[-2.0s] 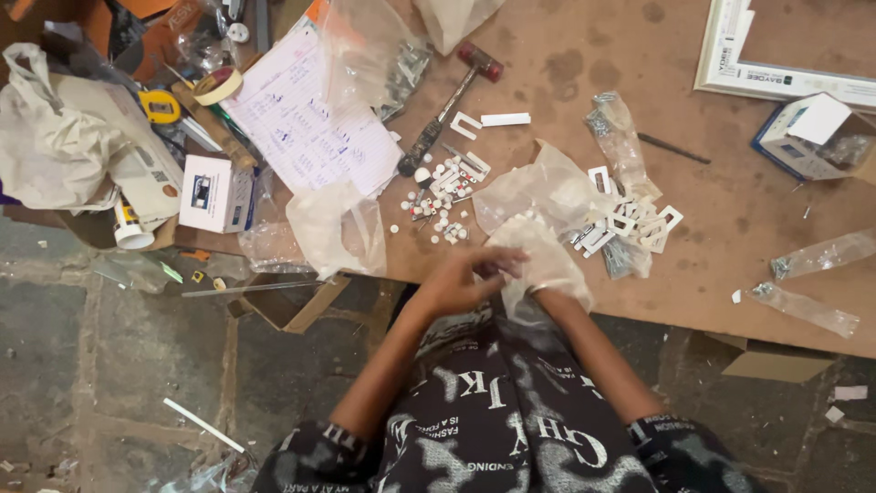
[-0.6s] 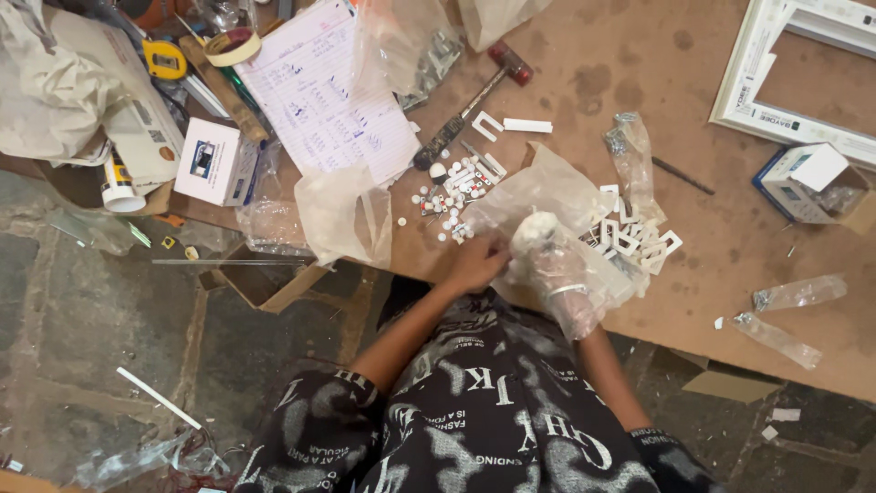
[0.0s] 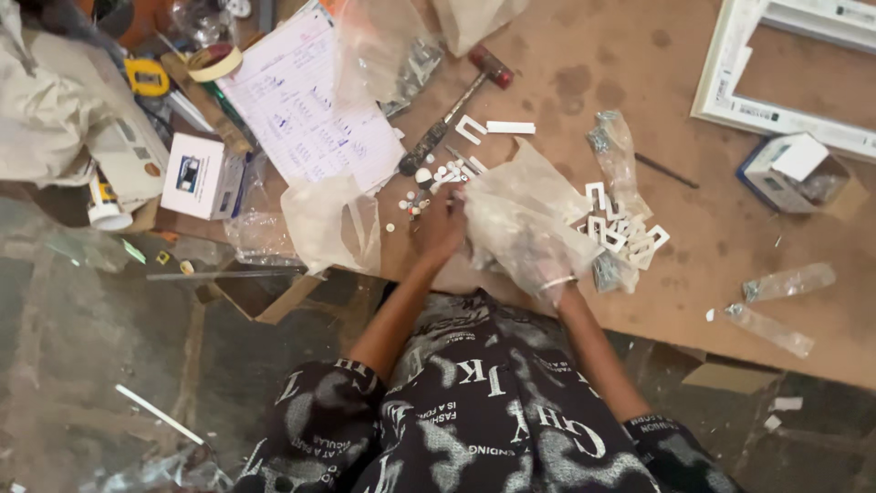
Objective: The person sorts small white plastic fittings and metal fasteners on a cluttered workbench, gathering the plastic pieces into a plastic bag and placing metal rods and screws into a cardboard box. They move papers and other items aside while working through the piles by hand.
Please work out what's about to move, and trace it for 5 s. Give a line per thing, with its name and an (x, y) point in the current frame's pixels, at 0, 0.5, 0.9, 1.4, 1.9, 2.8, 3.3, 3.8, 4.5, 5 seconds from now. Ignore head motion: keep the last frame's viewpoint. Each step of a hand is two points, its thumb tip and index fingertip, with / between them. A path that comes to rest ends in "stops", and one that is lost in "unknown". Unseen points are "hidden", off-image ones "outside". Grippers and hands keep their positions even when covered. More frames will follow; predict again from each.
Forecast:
translucent bag of small white fittings: (523, 236) (497, 217) (511, 214) (505, 206) (491, 233) (478, 240) (476, 242) (515, 220) (517, 235) (479, 208)
empty whitish plastic bag: (331, 226) (331, 226) (331, 226) (331, 226) (331, 226) (331, 226) (331, 226) (331, 226) (347, 226) (622, 315)
thin dark metal tool: hidden (593, 243) (606, 261) (646, 210) (552, 228) (564, 259) (547, 266) stops
left hand: (463, 199)/(463, 189) (434, 200)/(429, 182) (463, 207)/(450, 182) (555, 249)/(560, 242) (476, 280)/(479, 277) (457, 293)/(460, 294) (476, 313)/(478, 309) (413, 241)/(401, 221) (302, 228)/(315, 220) (563, 243)/(567, 229)
right hand: (514, 247)/(514, 235) (642, 263)/(669, 239) (655, 255)/(692, 224) (690, 201)/(707, 195) (545, 235)/(551, 222) (590, 240)/(610, 225) (481, 274)/(483, 268) (510, 256)/(510, 235) (396, 263)/(391, 244) (644, 271)/(588, 238)

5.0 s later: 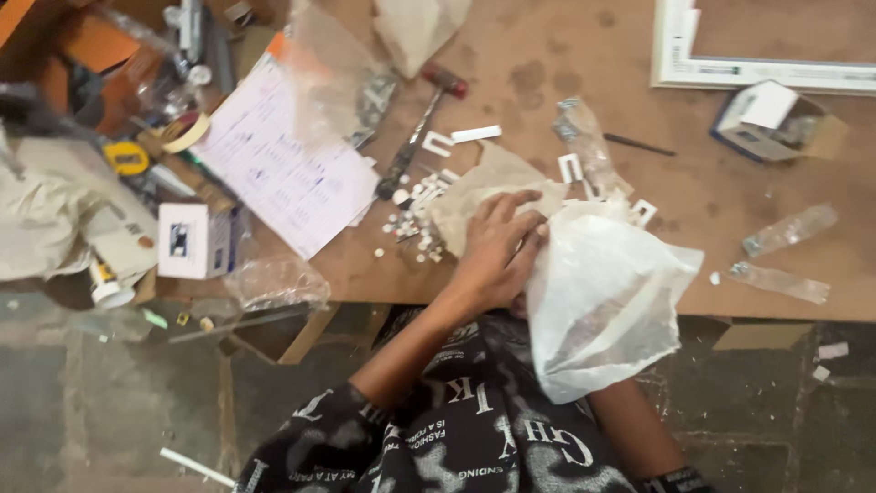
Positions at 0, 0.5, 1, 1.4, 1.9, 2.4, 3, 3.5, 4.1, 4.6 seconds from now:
translucent bag of small white fittings: (463, 216) (495, 230) (494, 250) (494, 252) (483, 260) (470, 256) (434, 268) (403, 262) (361, 242) (385, 254)
empty whitish plastic bag: (605, 299) (597, 221) (533, 225) (541, 217) (509, 233) (629, 193) (586, 218) (521, 210) (413, 289) (385, 326)
left hand: (540, 237)/(542, 223) (499, 223)/(490, 223) (477, 224)/(471, 215) (466, 219)/(460, 215) (450, 244)/(447, 229) (425, 250)/(424, 247) (379, 271)/(374, 267) (343, 276)/(309, 252) (294, 310)/(299, 261) (330, 316)/(339, 261)
right hand: (619, 250)/(558, 229) (641, 226)/(621, 206) (547, 239)/(600, 207) (556, 237)/(618, 205) (541, 249)/(587, 217) (652, 216)/(621, 204) (607, 219)/(572, 214) (503, 208)/(472, 209) (433, 278)/(411, 275) (473, 300)/(444, 272)

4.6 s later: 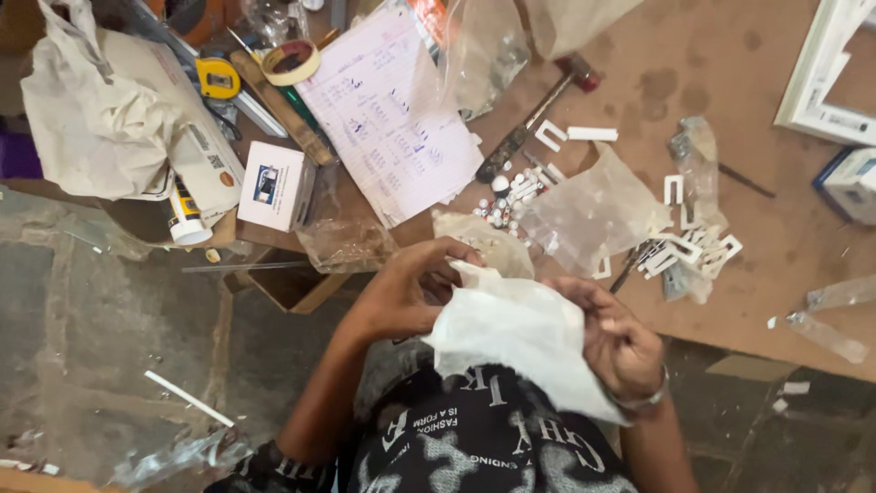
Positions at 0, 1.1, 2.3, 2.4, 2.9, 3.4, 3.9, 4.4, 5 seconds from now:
translucent bag of small white fittings: (486, 246) (476, 232) stops
empty whitish plastic bag: (517, 336) (537, 297) (691, 223) (671, 215) (532, 167) (508, 111) (387, 134) (398, 122) (398, 122)
crinkled clear plastic wrapper: (345, 244) (345, 244) (345, 244) (345, 244) (345, 244) (345, 244) (343, 226) (333, 222) (333, 222)
left hand: (475, 319)/(480, 259) (607, 338)/(626, 348) (582, 276)/(573, 272) (575, 278)/(564, 275) (527, 239)/(518, 233) (385, 230)/(384, 216) (390, 249)/(345, 216) (412, 219)/(402, 200) (314, 173)/(264, 141)
right hand: (604, 324)/(565, 285) (578, 264)/(587, 244) (713, 240)/(708, 214) (692, 262)/(705, 214) (548, 188)/(544, 167) (505, 101)/(520, 87) (420, 173)/(443, 117) (545, 237)/(540, 218) (485, 159)/(483, 142)

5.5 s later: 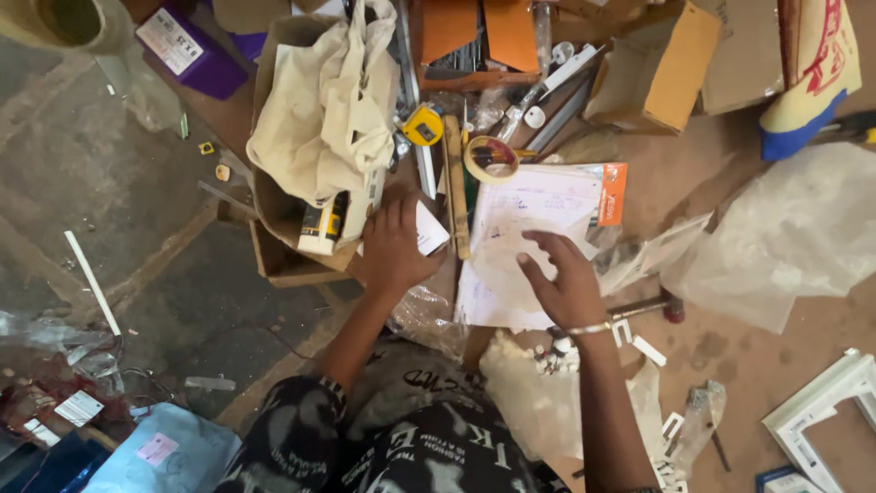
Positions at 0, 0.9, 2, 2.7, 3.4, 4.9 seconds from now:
masking tape roll: (491, 159) (563, 222) (492, 176) (482, 174) stops
handwritten paper notebook: (527, 240) (537, 254) (498, 252) stops
orange cardboard box with flaps: (479, 41) (479, 41) (479, 41) (482, 16) (486, 6) (483, 0)
right hand: (522, 258)/(528, 235) (558, 246)/(564, 235) (491, 210)/(498, 188) (507, 57)/(507, 25) (478, 17)/(488, 6) (430, 16)/(506, 3)

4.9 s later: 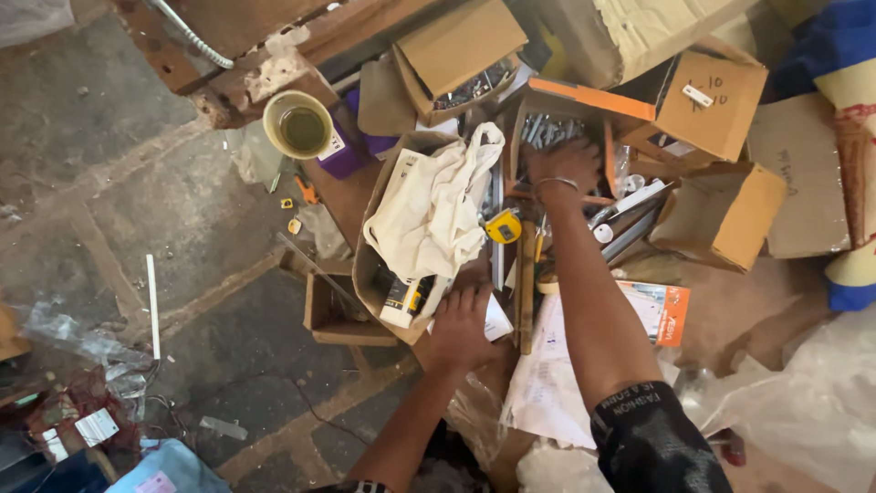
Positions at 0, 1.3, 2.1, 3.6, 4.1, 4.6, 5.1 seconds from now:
bunch of long metal screws: hidden hidden hidden (586, 154) (589, 220) (577, 396) outside
left hand: (505, 342)/(488, 283) (507, 343)/(487, 282) (507, 345)/(488, 281) (508, 339)/(487, 279) (504, 340)/(483, 281) (499, 337)/(483, 281) (576, 491)/(609, 469)
right hand: (519, 144)/(585, 141) (524, 142)/(549, 149) (509, 139)/(551, 141) (583, 133)/(581, 130) (601, 235)/(592, 190) (600, 422)/(581, 361) outside

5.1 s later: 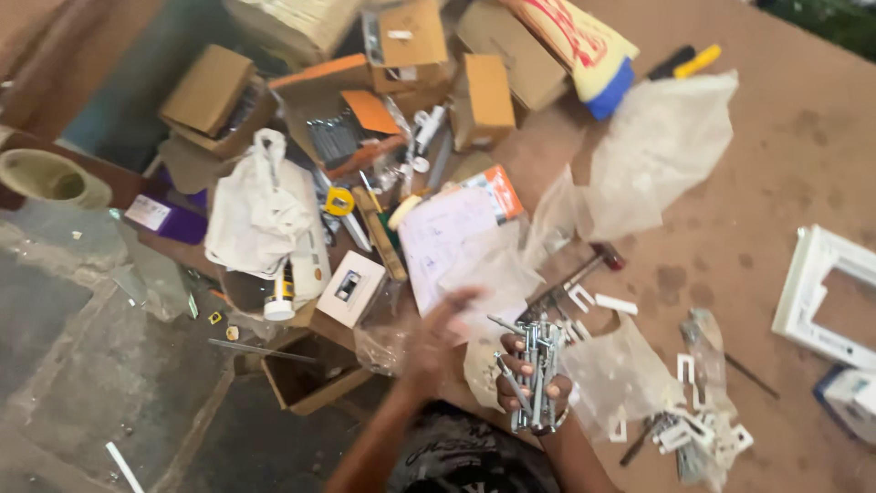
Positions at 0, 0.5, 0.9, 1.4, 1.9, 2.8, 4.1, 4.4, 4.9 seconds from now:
bunch of long metal screws: (535, 374) outside (644, 428) (652, 370) (729, 442) outside (632, 491) (625, 438) (609, 408)
small open tan cardboard box: (483, 100) (483, 100) (483, 100) (491, 96) (641, 272) (643, 431) (631, 431) (621, 422) (622, 410)
left hand: (457, 322)/(472, 293) (656, 458)/(664, 446) (705, 419)/(712, 381) (520, 98)/(506, 94) (620, 320)/(630, 315) (703, 460)/(704, 454) (625, 484)/(629, 461) (607, 440)/(611, 430) (592, 429)/(599, 388)
right hand: (555, 393)/(524, 347) (599, 488)/(573, 448) (629, 456)/(609, 411) (656, 398)/(628, 350) (735, 467)/(712, 403) outside outside/(610, 471) (611, 448)/(601, 436) (597, 412)/(590, 407)

